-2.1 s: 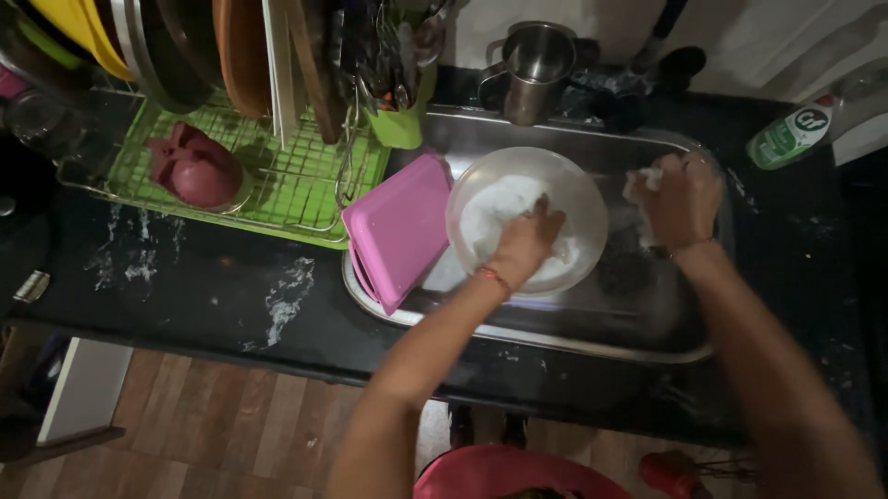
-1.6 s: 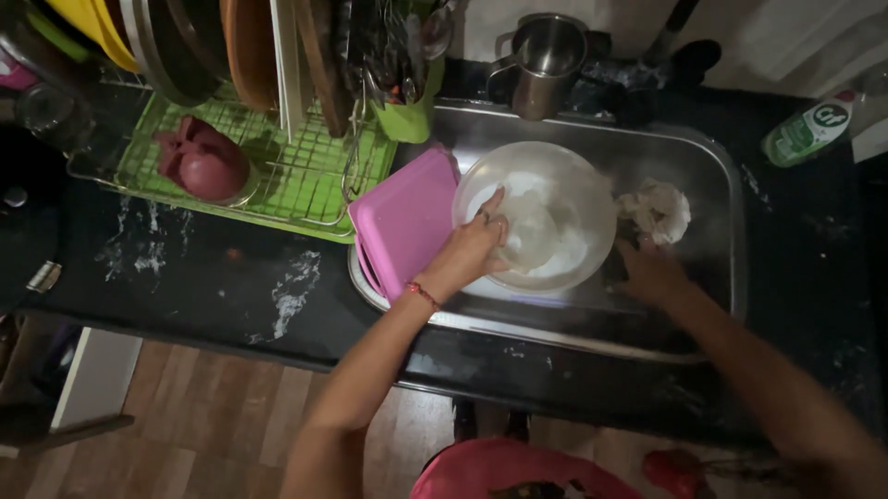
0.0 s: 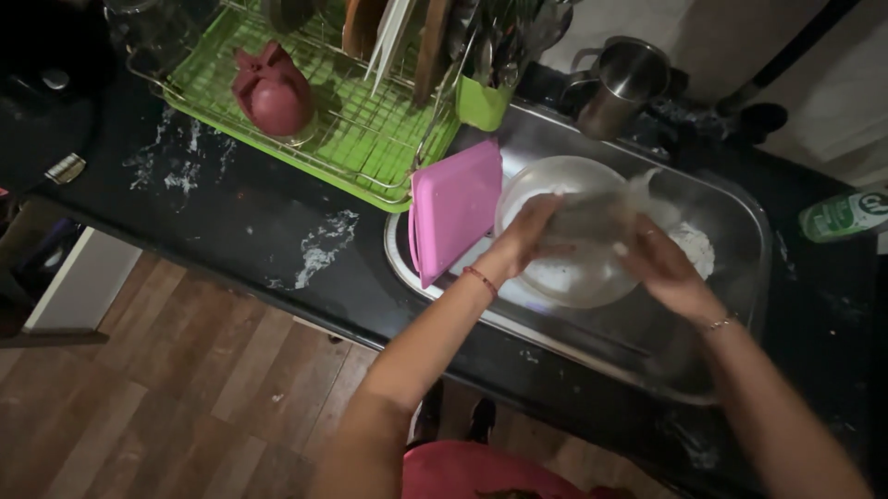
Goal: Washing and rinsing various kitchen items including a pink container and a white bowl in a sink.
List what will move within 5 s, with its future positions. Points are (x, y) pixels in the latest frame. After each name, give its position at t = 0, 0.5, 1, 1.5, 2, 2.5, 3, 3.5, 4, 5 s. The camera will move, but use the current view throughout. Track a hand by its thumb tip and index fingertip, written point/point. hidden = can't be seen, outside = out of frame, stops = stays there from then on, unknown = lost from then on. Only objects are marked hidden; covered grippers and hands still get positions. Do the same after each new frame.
clear plastic measuring jug: (599, 222) (579, 239) (581, 240) (580, 225) (578, 235) (570, 237) (572, 230) (573, 229) (568, 231) (553, 225)
left hand: (565, 182)/(556, 191) (557, 188)/(551, 200) (553, 191)/(552, 195) (555, 191)/(550, 170) (553, 187)/(550, 185) (555, 190)/(549, 192) (550, 188)/(551, 175) (555, 186)/(551, 179) (545, 188)/(546, 178) (539, 177)/(538, 190)
right hand: (625, 223)/(614, 212) (590, 272)/(559, 237) (577, 267)/(551, 242) (568, 239)/(562, 213) (559, 228)/(546, 219) (522, 249)/(515, 220) (586, 229)/(574, 205) (578, 238)/(569, 219) (569, 252)/(561, 222) (544, 239)/(534, 206)

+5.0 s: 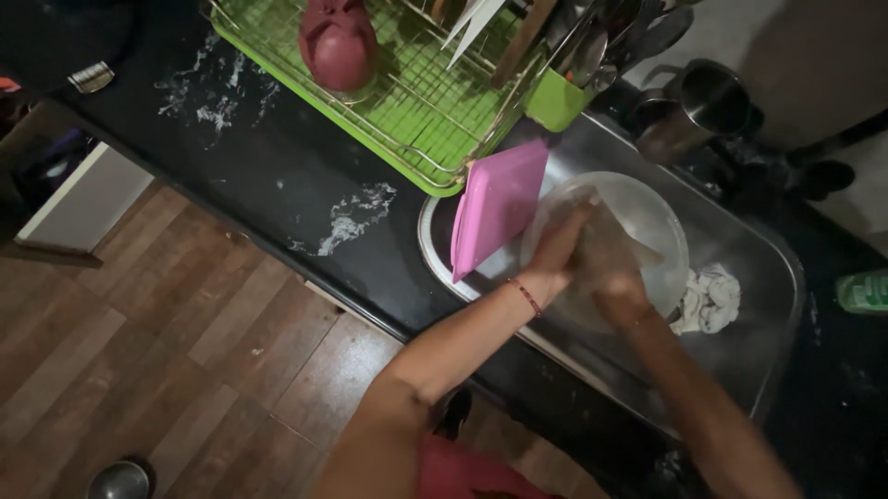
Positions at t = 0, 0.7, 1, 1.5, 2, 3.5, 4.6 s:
clear plastic measuring jug: (605, 247) (623, 234) (622, 219) (616, 209) (614, 210) (599, 213) (616, 221)
large white dish cloth: (709, 299) (709, 299) (709, 299) (700, 301) (711, 297) (683, 320) outside
left hand: (607, 194)/(593, 205) (652, 244)/(620, 168) (652, 235)/(614, 168) (620, 172)/(591, 163) (579, 145)/(616, 175) (552, 156)/(615, 182) (577, 175)/(627, 197)
right hand: (591, 259)/(589, 222) (609, 293)/(610, 301) (586, 296)/(584, 287) (701, 282)/(713, 276) (705, 278)/(704, 268) (655, 314)/(673, 290) outside

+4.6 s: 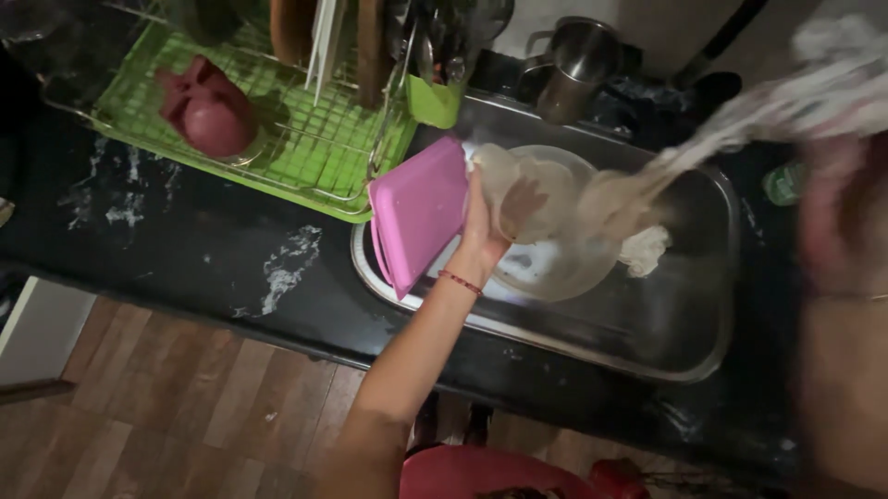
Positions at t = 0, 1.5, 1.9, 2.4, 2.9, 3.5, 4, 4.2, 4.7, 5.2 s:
clear plastic measuring jug: (524, 194) (532, 204) (531, 208) (520, 203) (516, 199) (517, 201) (518, 182) (501, 181) (507, 184) (511, 186)
large white dish cloth: (749, 122) (509, 199) (509, 203) (523, 241) (515, 242) (522, 244) (555, 234) (549, 245) (574, 234) (580, 232)
left hand: (473, 163)/(529, 168) (527, 172)/(520, 169) (546, 175)/(522, 179) (508, 159)/(495, 174) (509, 170)/(506, 173) (514, 169)/(501, 164) (538, 165)/(502, 167) (523, 155)/(490, 157) (538, 164)/(487, 157) (537, 168)/(491, 158)
right hand: outside/(860, 89) (527, 206)/(528, 184) (525, 224)/(524, 198) (539, 268)/(543, 249) (530, 263)/(531, 260) (540, 246)/(546, 244) (533, 245)/(544, 233) (557, 236)/(563, 223) (552, 234)/(560, 212) (562, 220)/(559, 205)

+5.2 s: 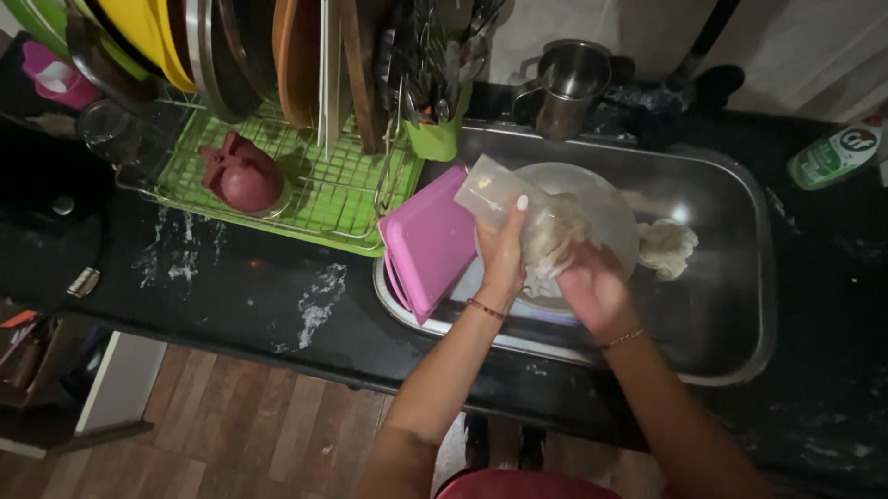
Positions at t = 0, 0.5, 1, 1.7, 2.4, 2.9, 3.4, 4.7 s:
large white dish cloth: (552, 243) (558, 246) (546, 250) (552, 243) (546, 246) (550, 244) (555, 253) (561, 273)
left hand: (530, 186)/(491, 182) (536, 197)/(497, 187) (533, 190)/(498, 190) (535, 193)/(498, 184) (537, 195)/(506, 187) (537, 203)/(503, 188) (543, 215)/(506, 190) (497, 181)/(503, 176)
right hand: (562, 231)/(557, 218) (587, 241)/(575, 228) (538, 269)/(551, 252) (559, 231)/(570, 236) (568, 230)/(551, 218) (579, 206)/(560, 208) (574, 194)/(577, 223) (575, 243)/(593, 223)

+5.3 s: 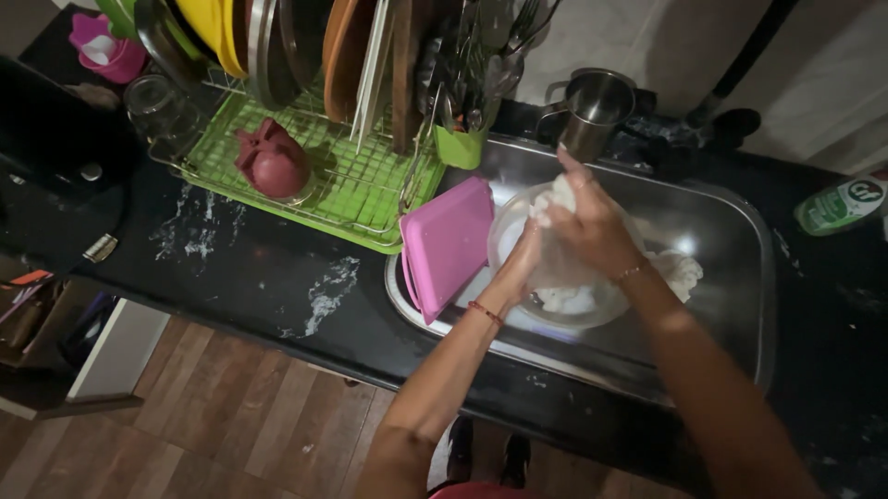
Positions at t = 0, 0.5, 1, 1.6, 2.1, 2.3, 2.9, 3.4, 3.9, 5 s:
clear plastic measuring jug: (562, 243) (560, 230) (542, 224) (535, 222) (533, 222) (531, 224) (523, 225) (527, 220) (526, 216) (555, 236)
large white dish cloth: (558, 208) (612, 206) (602, 233) (574, 250) (569, 250) (564, 244) (556, 248) (563, 250) (554, 264) (643, 170)
left hand: (540, 200)/(539, 207) (565, 206)/(526, 201) (555, 198)/(530, 199) (528, 182)/(519, 198) (529, 195)/(519, 207) (531, 196)/(518, 207) (522, 195)/(514, 205) (545, 200)/(511, 192) (535, 197)/(505, 198) (516, 207)/(553, 213)
right hand: (552, 210)/(559, 172) (613, 186)/(612, 182) (596, 242)/(619, 223) (586, 246)/(597, 225) (581, 233)/(587, 225) (572, 233)/(575, 227) (578, 237)/(571, 244) (592, 224)/(587, 238) (556, 283)/(569, 262) (688, 167)/(694, 155)

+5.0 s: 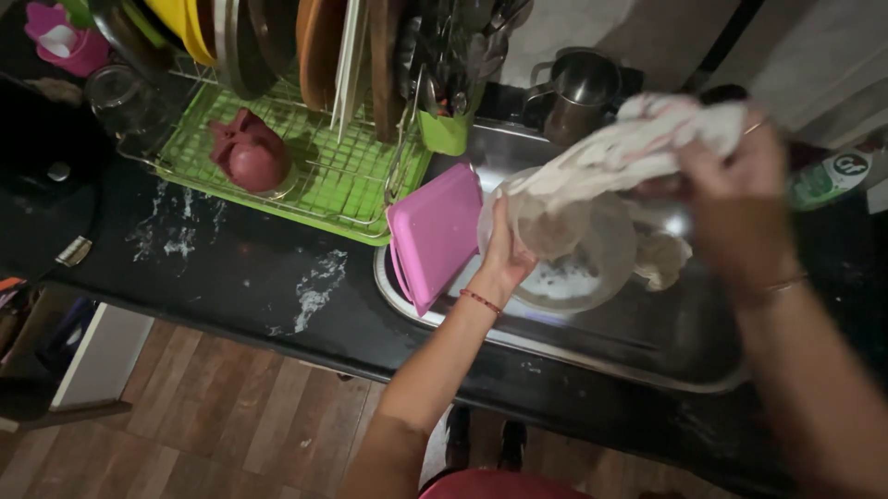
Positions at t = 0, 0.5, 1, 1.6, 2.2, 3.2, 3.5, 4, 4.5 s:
clear plastic measuring jug: (544, 219) (538, 219) (543, 214) (554, 233) (557, 239) (550, 234) (539, 218) (536, 207) (541, 208)
large white dish cloth: (631, 147) (531, 209) (543, 187) (554, 220) (559, 233) (530, 224) (546, 244) (563, 246) (563, 246)
left hand: (504, 191)/(541, 196) (532, 192)/(534, 204) (557, 208)/(524, 188) (535, 200)/(524, 191) (533, 191)/(527, 195) (524, 191)/(522, 188) (544, 192)/(510, 167) (566, 212)/(513, 157) (558, 208)/(513, 167)
right hand: (676, 143)/(682, 130) (537, 248)/(527, 235) (580, 205)/(568, 214) (596, 207)/(581, 213) (612, 209)/(597, 207) (528, 238)/(512, 221) (548, 226)/(541, 225) (585, 225)/(593, 217) (617, 154)/(632, 141)

